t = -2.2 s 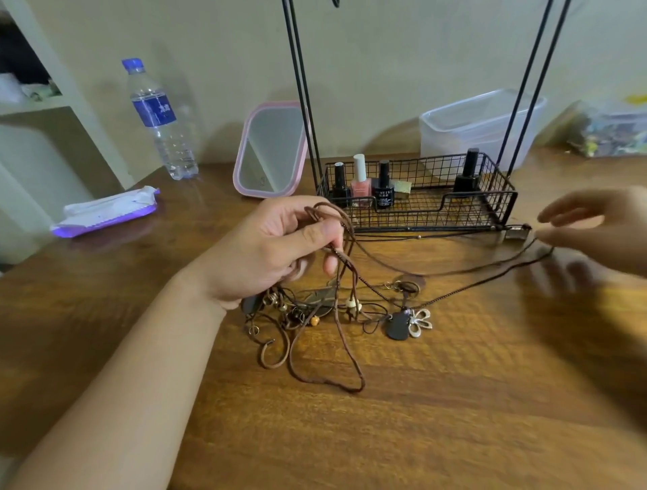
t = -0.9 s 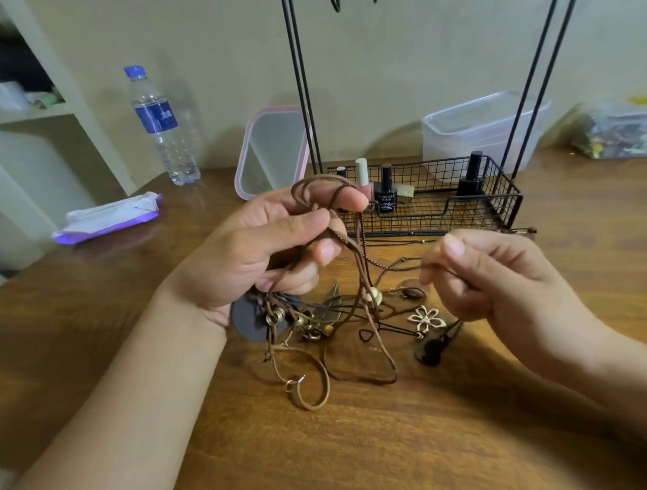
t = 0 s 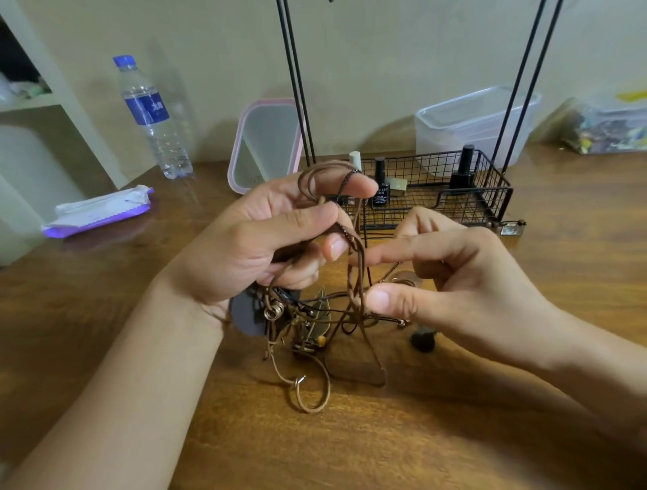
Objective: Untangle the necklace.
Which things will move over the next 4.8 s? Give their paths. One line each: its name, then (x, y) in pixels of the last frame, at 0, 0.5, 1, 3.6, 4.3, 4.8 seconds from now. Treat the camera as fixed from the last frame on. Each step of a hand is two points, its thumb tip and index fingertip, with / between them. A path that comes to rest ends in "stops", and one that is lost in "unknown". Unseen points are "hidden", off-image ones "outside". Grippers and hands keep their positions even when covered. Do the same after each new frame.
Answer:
necklace with large dark ring pendant: (253, 310) (248, 304) (244, 304) hidden hidden (274, 316)
necklace with small round brown pendant: (404, 282) (408, 287) (314, 386) hidden (413, 288) (411, 287)
ball chain necklace with dark tag: (424, 339) (431, 335) (431, 336) hidden (602, 287) (602, 287)
left hand: (337, 218)/(374, 200) (329, 214)/(362, 196) (323, 211)/(360, 190) unknown
right hand: (370, 308)/(352, 265) (455, 286)/(443, 285) (398, 261)/(391, 260) unknown

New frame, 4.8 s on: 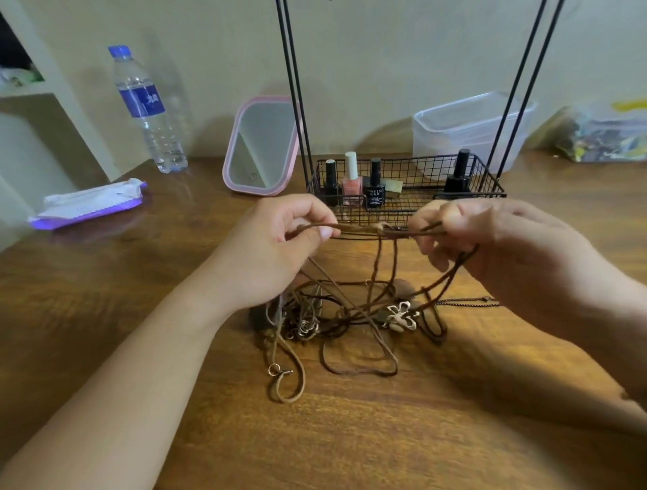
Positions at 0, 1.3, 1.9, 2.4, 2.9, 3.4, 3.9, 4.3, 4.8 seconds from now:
necklace with large dark ring pendant: (263, 316) (249, 295) (253, 303) (321, 292) (382, 283) (438, 274) (432, 310) (422, 302) (401, 303)
necklace with small round brown pendant: (401, 290) (381, 288) (380, 294) (339, 296) (321, 297) (311, 297) (159, 280) (302, 314) (275, 323)
black cord necklace with flower pendant: (401, 316) (448, 302) (342, 287) (352, 282) (361, 278) (371, 274) (372, 311) (364, 288) (349, 289)
brown cord necklace with leaf pendant: (311, 313) (413, 324) (465, 367) stops
left hand: (330, 228)/(340, 236) (302, 198)/(299, 234) (341, 95)/(398, 149) unknown
right hand: (450, 240)/(436, 262) (591, 143)/(540, 184) (396, 290)/(372, 248) unknown

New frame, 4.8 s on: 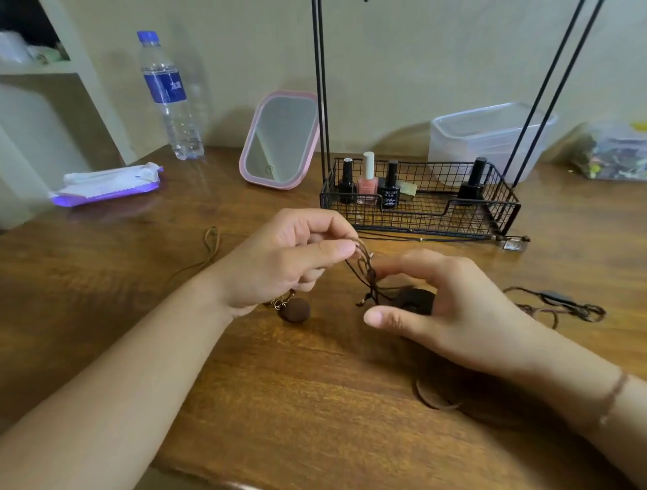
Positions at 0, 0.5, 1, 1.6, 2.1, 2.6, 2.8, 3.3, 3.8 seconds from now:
necklace with large dark ring pendant: (414, 301) (428, 329) (429, 325) (354, 254) (415, 331) (421, 333) stops
black cord necklace with flower pendant: (370, 283) (372, 280) (370, 286) (350, 284) (360, 278) (450, 302) (451, 303) (454, 302) (463, 305)
left hand: (359, 248)/(361, 262) (329, 236)/(341, 241) (344, 250)/(339, 269) (348, 221)/(347, 250) (339, 209)/(345, 236) (345, 217)/(343, 243) (360, 231)/(360, 247) (348, 203)/(351, 216) (341, 201)/(347, 211)
right hand: (367, 312)/(359, 276) (401, 270)/(389, 278) (419, 252)/(416, 265) (360, 302)/(367, 306) (386, 271)/(385, 282) (426, 244)/(421, 236) (427, 251)/(430, 232) (444, 233)/(442, 228) (501, 206)/(494, 199)

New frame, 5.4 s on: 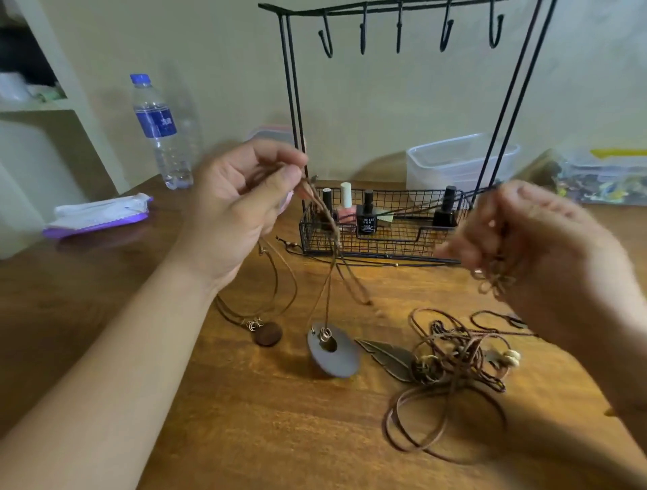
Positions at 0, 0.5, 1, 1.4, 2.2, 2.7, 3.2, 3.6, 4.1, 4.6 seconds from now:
necklace with large dark ring pendant: (334, 352) (345, 338) (354, 327) (361, 319) (358, 324) (351, 312) (356, 317) (327, 311) (333, 320) (335, 316)
black cord necklace with flower pendant: (495, 280) (456, 250) (426, 227) (405, 211) (407, 236) (402, 254) (472, 249) (389, 257) (370, 251) (362, 262)

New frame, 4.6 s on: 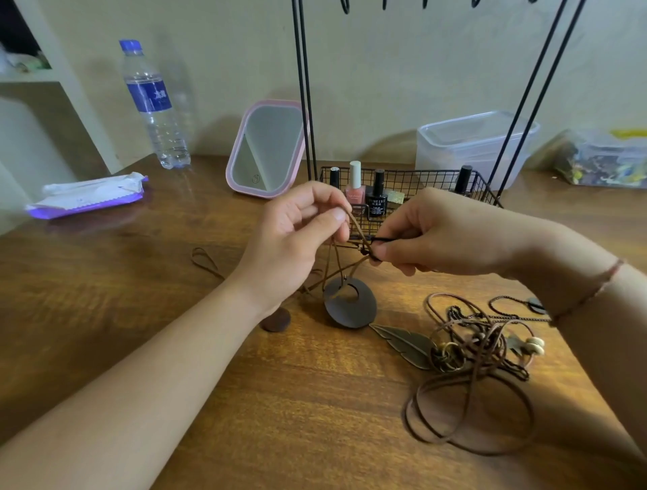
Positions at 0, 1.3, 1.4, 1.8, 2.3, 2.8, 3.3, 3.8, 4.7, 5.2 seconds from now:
necklace with large dark ring pendant: (350, 302) (345, 287) (342, 257) (339, 278) (353, 253) (362, 255) (354, 262) (345, 247) (318, 202) (289, 255)
black cord necklace with flower pendant: (379, 245) (387, 213) (393, 205) (390, 214) (424, 251) (415, 247) (386, 205) (397, 230) (384, 223) (451, 180)
left hand: (341, 213)/(352, 214) (306, 186)/(319, 181) (292, 172)/(301, 163) (314, 202)/(312, 136) (331, 226)/(349, 213) (340, 227)/(349, 223) (340, 231)/(341, 221) (325, 225)/(339, 218) (338, 221)/(325, 211) (304, 189)/(316, 182)
right hand: (369, 250)/(401, 273) (380, 212)/(380, 231) (383, 202)/(384, 222) (364, 224)/(376, 245) (379, 176)/(373, 208) (367, 214)/(359, 219) (371, 227)/(372, 233) (368, 270)/(346, 224) (366, 238)/(360, 238) (424, 182)/(417, 178)

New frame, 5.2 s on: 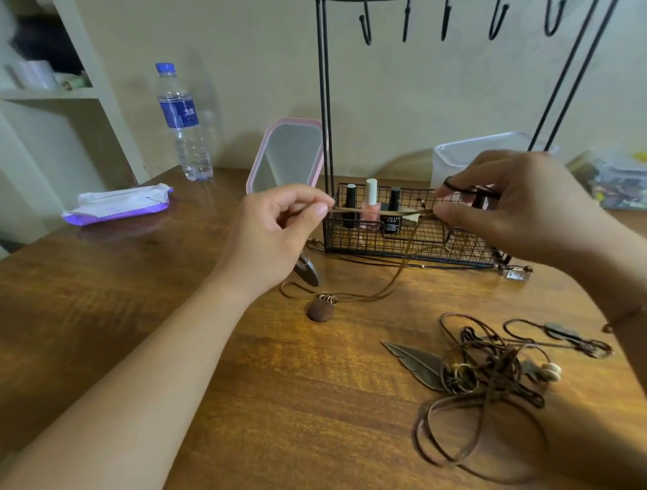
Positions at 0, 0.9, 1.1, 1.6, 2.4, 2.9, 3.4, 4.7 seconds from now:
necklace with large dark ring pendant: (306, 269) (341, 275) (340, 275) (340, 275) (336, 276) (336, 274) (335, 275) (327, 275)
black cord necklace with flower pendant: (467, 202) (414, 223) (417, 202) (408, 215) (385, 258) (416, 331) (416, 331) (403, 325)
left hand: (323, 206)/(335, 200) (351, 232)/(349, 256) (344, 218)/(344, 242) (348, 217)/(351, 213) (300, 187)/(301, 182) (349, 230)/(359, 225) (344, 233)/(356, 236) (260, 196)/(263, 219)
right hand: (440, 203)/(434, 199) (401, 232)/(382, 222) (402, 211)/(388, 191) (382, 226)/(375, 214) (454, 187)/(473, 239) (365, 235)/(362, 230) (394, 198)/(400, 209) (416, 201)/(425, 210)

